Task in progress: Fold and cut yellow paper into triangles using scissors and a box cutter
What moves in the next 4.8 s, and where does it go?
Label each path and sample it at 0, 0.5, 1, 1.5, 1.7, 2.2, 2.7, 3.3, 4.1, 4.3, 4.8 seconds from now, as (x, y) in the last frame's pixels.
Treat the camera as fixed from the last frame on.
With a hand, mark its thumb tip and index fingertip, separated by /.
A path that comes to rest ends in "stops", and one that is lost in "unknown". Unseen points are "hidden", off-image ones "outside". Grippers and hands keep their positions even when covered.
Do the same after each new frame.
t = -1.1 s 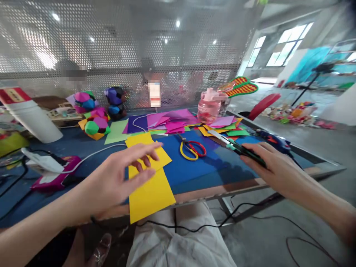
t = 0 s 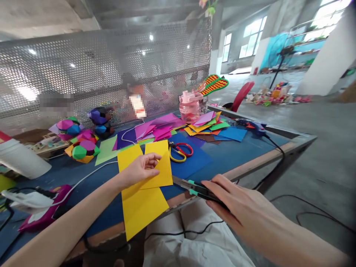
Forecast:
red and yellow scissors: (179, 151) (179, 151) (179, 151) (181, 152) (186, 149) (191, 140) stops
green and black box cutter: (202, 191) (195, 190) (195, 189) (195, 190) (195, 190) (196, 189) (208, 183) (222, 182) (218, 184) (218, 185) (219, 189)
folded yellow paper: (157, 165) (153, 170) (155, 165) (149, 180) (149, 180) (149, 180) (164, 172) (174, 162) stops
left hand: (162, 173)/(162, 161) (156, 175)/(155, 161) (157, 184)/(168, 168) (167, 160)/(176, 154) (176, 154)/(181, 156) (164, 163)/(174, 156) (171, 162)/(168, 152) (182, 159)/(181, 155) (183, 173)/(192, 162) (182, 170)/(192, 161) (182, 169)/(191, 161)
right hand: (210, 200)/(202, 186) (204, 197)/(195, 184) (204, 195)/(195, 183) (206, 196)/(197, 185) (206, 197)/(196, 186) (205, 195)/(196, 185) (219, 190)/(209, 179) (234, 187)/(220, 175) (227, 192)/(205, 179) (227, 194)/(205, 180) (227, 199)/(204, 184)

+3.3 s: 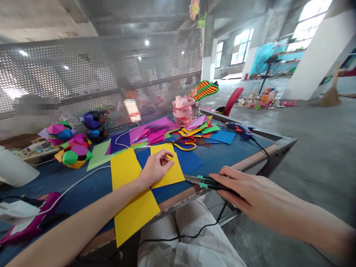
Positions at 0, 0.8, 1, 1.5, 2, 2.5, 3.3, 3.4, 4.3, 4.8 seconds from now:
green and black box cutter: (211, 184) (206, 185) (206, 186) (207, 191) (203, 195) (206, 193) (202, 199) (201, 199) (193, 203) (188, 205)
left hand: (174, 162)/(173, 158) (175, 176)/(184, 165) (174, 173)/(184, 164) (174, 172)/(183, 164) unknown
right hand: (222, 188)/(210, 177) (216, 194)/(195, 182) (216, 195)/(196, 182) (215, 200)/(194, 186) (211, 205)/(190, 187) (213, 202)/(194, 185) (213, 211)/(192, 192) (211, 210)/(191, 192) unknown

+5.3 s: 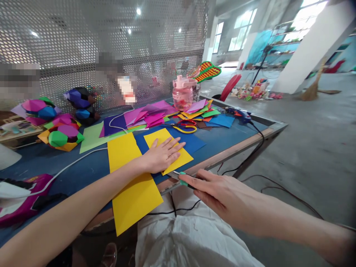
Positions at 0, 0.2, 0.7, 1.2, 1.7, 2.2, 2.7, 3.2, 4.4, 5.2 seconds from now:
green and black box cutter: (191, 182) (194, 185) (195, 194) (205, 132) (199, 129) (207, 132) stops
folded yellow paper: (169, 151) (169, 151) (168, 150) (165, 148) (168, 148) (168, 148) (168, 148) (168, 148) (194, 159) (161, 156)
small yellow paper triangle: hidden hidden hidden hidden (164, 135) (157, 125) (149, 120) (139, 116) (134, 120) (134, 120)
right hand: (199, 193)/(180, 177) (201, 194)/(180, 178) (208, 204)/(183, 189) (209, 138)/(200, 126) (193, 132)/(187, 129) (163, 114)/(162, 117) (151, 111)/(153, 111) (157, 112)/(158, 111) (217, 181)/(205, 161) (180, 166)/(172, 165)

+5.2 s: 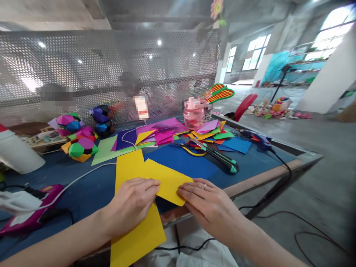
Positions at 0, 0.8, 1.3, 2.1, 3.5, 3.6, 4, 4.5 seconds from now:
folded yellow paper: (166, 182) (157, 171) (161, 171) (158, 172) (162, 169) (162, 167) (159, 174) (161, 177)
left hand: (153, 192)/(162, 190) (158, 177)/(152, 189) (159, 176)/(158, 173) (160, 189)/(176, 178) (162, 181)/(162, 164) (161, 180)/(162, 170) (154, 186)/(164, 186) (157, 190)/(161, 175)
right hand: (185, 198)/(176, 195) (179, 180)/(179, 182) (181, 178)/(179, 172) (180, 183)/(180, 185) (186, 180)/(179, 167) (186, 179)/(179, 166) (171, 191)/(179, 174) (175, 183)/(174, 179)

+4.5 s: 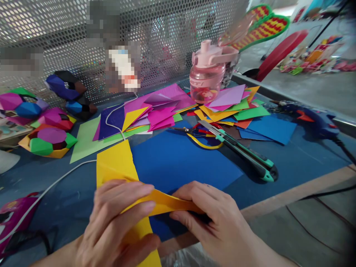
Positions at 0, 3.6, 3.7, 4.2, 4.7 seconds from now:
folded yellow paper: (153, 202) (136, 167) (137, 170) (127, 178) (147, 177)
right hand: (175, 211)/(174, 206) (185, 176)/(184, 189) (184, 178)/(182, 191) (173, 187)/(176, 204) (182, 185)/(193, 203)

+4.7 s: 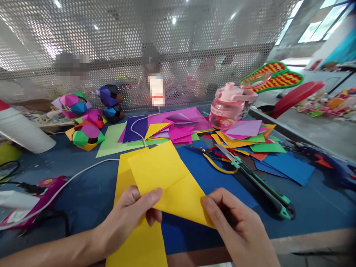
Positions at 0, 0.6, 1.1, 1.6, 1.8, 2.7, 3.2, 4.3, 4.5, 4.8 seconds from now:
green and black box cutter: (256, 180) (256, 180) (256, 180) (256, 180) (256, 180) (256, 180) (256, 180) (256, 180) (256, 180) (245, 171)
folded yellow paper: (169, 184) (173, 187) (169, 188) (170, 186) (171, 185) (174, 189) (171, 188) (174, 186) stops
long yellow paper sheet: (138, 219) (138, 219) (138, 219) (138, 219) (138, 219) (138, 219) (138, 219) (148, 190) (140, 195) (136, 189)
left hand: (164, 190)/(161, 217) (157, 188)/(160, 191) (178, 247)/(186, 217) (182, 253)/(187, 217) (180, 252)/(187, 219) (179, 251)/(187, 221) outside/(187, 220) (162, 226)/(174, 212) (160, 202)/(176, 201) (158, 202)/(177, 199)
right hand: (203, 197)/(209, 219) (201, 196)/(205, 209) (199, 196)/(204, 210) (202, 211)/(190, 209) (201, 218)/(188, 214) (248, 236)/(226, 227) (204, 232)/(187, 222) (208, 228)/(191, 218) (241, 202)/(225, 191) (246, 179)/(246, 164)

